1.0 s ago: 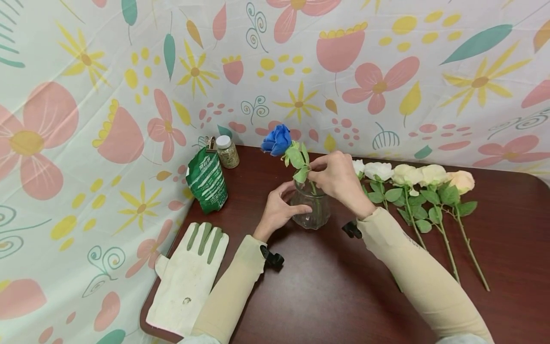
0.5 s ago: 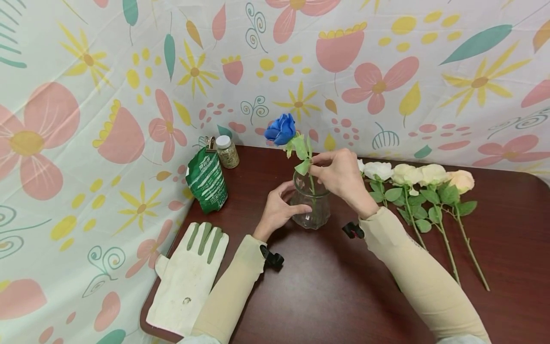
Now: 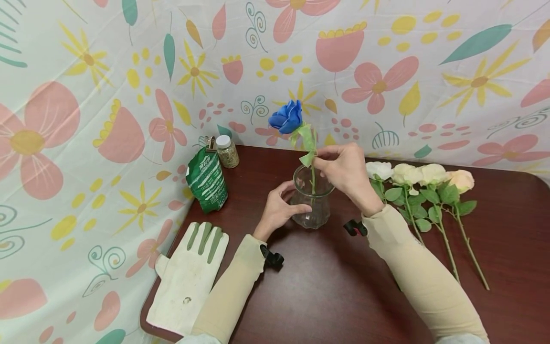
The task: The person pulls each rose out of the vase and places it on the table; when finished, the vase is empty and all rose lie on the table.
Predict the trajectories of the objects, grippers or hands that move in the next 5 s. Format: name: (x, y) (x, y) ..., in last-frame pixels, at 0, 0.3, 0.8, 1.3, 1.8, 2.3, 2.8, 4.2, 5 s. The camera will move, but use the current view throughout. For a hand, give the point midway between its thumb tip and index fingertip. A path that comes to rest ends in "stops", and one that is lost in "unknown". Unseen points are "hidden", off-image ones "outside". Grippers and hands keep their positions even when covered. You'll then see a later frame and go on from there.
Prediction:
blue rose: (308, 148) (314, 142) (327, 131) (342, 121) (365, 108) (388, 98) (396, 106) (359, 176) (348, 193)
right hand: (320, 158) (326, 153) (333, 140) (351, 130) (372, 122) (392, 110) (401, 116) (366, 178) (358, 195)

